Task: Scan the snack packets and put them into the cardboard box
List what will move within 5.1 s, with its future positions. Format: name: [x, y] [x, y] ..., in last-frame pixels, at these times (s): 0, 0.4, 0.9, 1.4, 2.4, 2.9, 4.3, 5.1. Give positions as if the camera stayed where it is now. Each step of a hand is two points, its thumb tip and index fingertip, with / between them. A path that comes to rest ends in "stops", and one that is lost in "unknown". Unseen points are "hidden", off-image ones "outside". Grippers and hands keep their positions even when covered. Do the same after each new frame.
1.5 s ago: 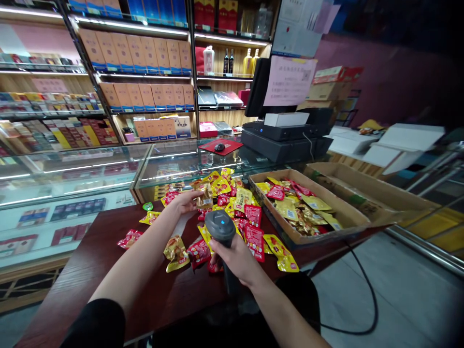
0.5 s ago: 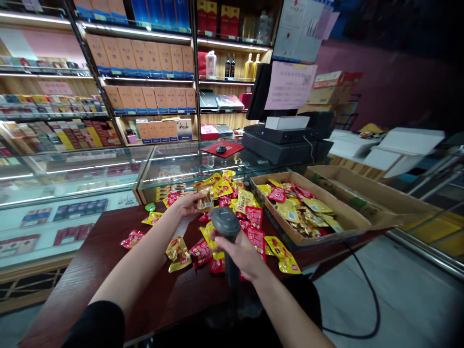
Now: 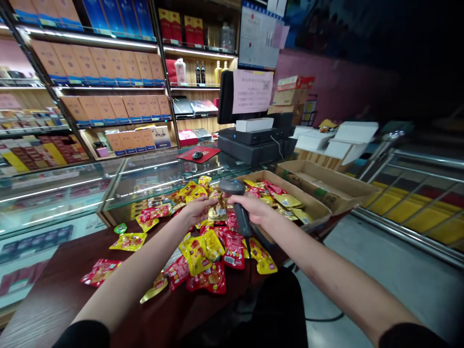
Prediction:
gray handheld barcode scanner: [237, 200] [295, 183] [251, 189] [194, 212] [191, 214] hidden [202, 235] [200, 245]
gold foil snack packet: [217, 205] [274, 189] hidden hidden hidden hidden hidden hidden
red snack packet: hidden hidden hidden [179, 219] [171, 220] [172, 219] [179, 195] [181, 200]
left hand: [219, 201]/[215, 199] [277, 180]/[273, 178] [228, 185]/[227, 183] [173, 212]/[172, 211] [177, 218]/[176, 215] [177, 220]/[175, 216] [183, 196]/[181, 193] unknown
right hand: [228, 202]/[226, 197] [286, 183]/[283, 178] [243, 189]/[241, 186] [188, 213]/[189, 212] [183, 216]/[183, 214] unknown

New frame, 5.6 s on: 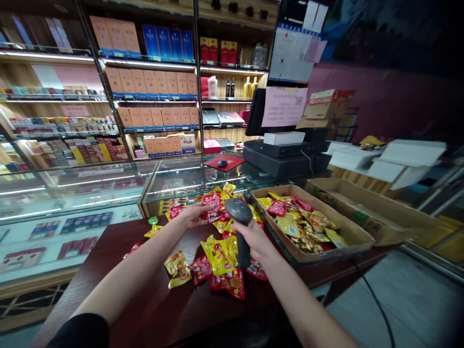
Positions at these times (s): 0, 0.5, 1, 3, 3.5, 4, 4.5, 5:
gray handheld barcode scanner: [241, 224] [253, 211] [311, 200] [233, 217] [232, 221] [226, 241] [224, 245] [224, 248]
red snack packet: [212, 206] [232, 214] [281, 206] [277, 209] stops
yellow snack packet: hidden hidden hidden [214, 225] [214, 212] [212, 200] stops
left hand: [215, 206]/[213, 204] [230, 209]/[231, 209] [278, 192]/[279, 195] [215, 219]/[215, 216] [213, 212]/[211, 212] [211, 200]/[210, 198] stops
right hand: [229, 226]/[230, 220] [247, 212]/[247, 211] [302, 200]/[301, 196] [228, 219]/[225, 216] [227, 223]/[224, 216] [213, 244]/[215, 242] [212, 249]/[214, 250] [212, 251]/[215, 252]

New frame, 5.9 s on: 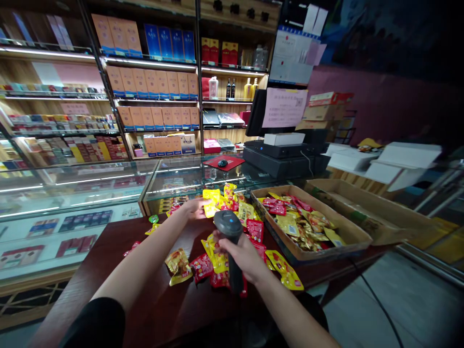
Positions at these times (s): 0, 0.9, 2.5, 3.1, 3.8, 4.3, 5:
gray handheld barcode scanner: [231, 240] [322, 193] [228, 232] [233, 217] [236, 215] [236, 224] [229, 253]
yellow snack packet: [211, 202] [301, 193] hidden hidden hidden hidden hidden
yellow snack packet: [214, 252] [214, 252] [219, 253] [212, 224] [211, 212] [216, 213] [214, 209]
left hand: [212, 202]/[212, 201] [303, 191]/[302, 189] [216, 249]/[210, 244] [207, 228]/[208, 229] [210, 215]/[208, 213] [217, 215]/[213, 213] [216, 210]/[212, 207]
right hand: [219, 240]/[220, 238] [312, 193]/[312, 191] [223, 235]/[224, 231] [228, 215]/[225, 215] [231, 213]/[227, 207] [228, 226]/[226, 221] [215, 253]/[219, 256]

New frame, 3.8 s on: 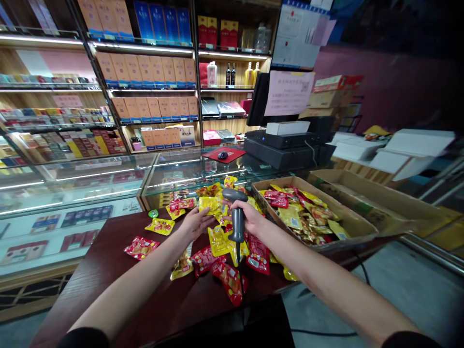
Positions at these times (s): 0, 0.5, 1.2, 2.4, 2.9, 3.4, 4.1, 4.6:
gray handheld barcode scanner: [236, 209] [237, 219] [229, 248] [273, 199] [325, 180] [283, 200] [229, 226] [226, 219]
yellow snack packet: [211, 206] [216, 207] [214, 203] [249, 196] [298, 193] [295, 196] stops
yellow snack packet: [218, 241] [218, 241] [218, 241] [218, 241] [218, 241] [218, 241] [217, 240] [212, 222]
left hand: [209, 209]/[208, 207] [217, 209]/[213, 207] [216, 204]/[212, 201] [252, 195]/[247, 193] [295, 180]/[290, 179] [234, 192]/[232, 190] [213, 229]/[211, 229] [211, 220]/[211, 212]
right hand: [232, 207]/[227, 200] [229, 220]/[226, 216] [215, 249]/[219, 251] [265, 199]/[264, 196] [313, 180]/[311, 177] unknown

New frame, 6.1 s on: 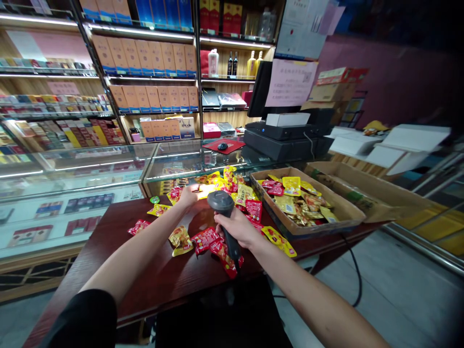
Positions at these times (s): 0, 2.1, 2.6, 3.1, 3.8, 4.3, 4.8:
gray handheld barcode scanner: [225, 217] [232, 216] [233, 209] [225, 226] [218, 233] [218, 232] [239, 208]
yellow snack packet: [206, 190] [288, 198] stops
red snack packet: [204, 240] [204, 240] [204, 211] [204, 196] [207, 200] [208, 201] [213, 200]
left hand: [210, 194]/[207, 188] [210, 227]/[209, 220] [204, 217]/[202, 216] [209, 197]/[206, 197] [211, 202]/[209, 202] [211, 202]/[209, 202] [217, 202]/[216, 202]
right hand: [215, 219]/[216, 218] [229, 224]/[225, 220] [227, 214]/[222, 207] [212, 227]/[216, 231] [204, 229]/[208, 234] [205, 228]/[209, 235] [229, 211]/[230, 207]

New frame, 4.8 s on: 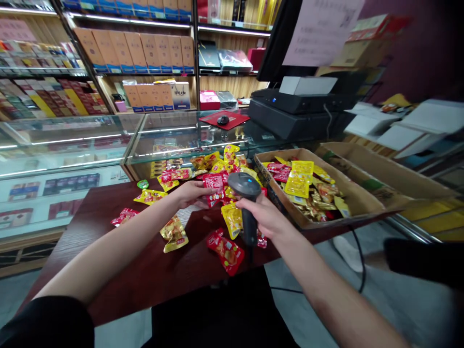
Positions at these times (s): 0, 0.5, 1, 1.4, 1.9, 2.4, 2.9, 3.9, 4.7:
gray handheld barcode scanner: [246, 201] [339, 180] [380, 185] [289, 210] [248, 238] [247, 233] [249, 210] [242, 206] [235, 223]
red snack packet: [213, 187] [294, 169] [330, 186] stops
red snack packet: [226, 251] [226, 251] [226, 251] [226, 251] [226, 251] [231, 248] [219, 216] [212, 175] [213, 171]
left hand: [218, 191]/[216, 190] [305, 171]/[297, 170] [324, 174]/[313, 168] [256, 192]/[253, 188] [220, 240]/[218, 229] [223, 251]/[231, 241] [217, 218]/[219, 218] [217, 176]/[212, 174] [217, 172]/[213, 171]
right hand: [234, 205]/[234, 199] [326, 180]/[323, 173] [365, 184]/[356, 174] [279, 216]/[269, 205] [240, 247]/[228, 228] [240, 240]/[232, 230] [242, 213]/[237, 202] [227, 210]/[225, 204] [220, 221]/[224, 226]

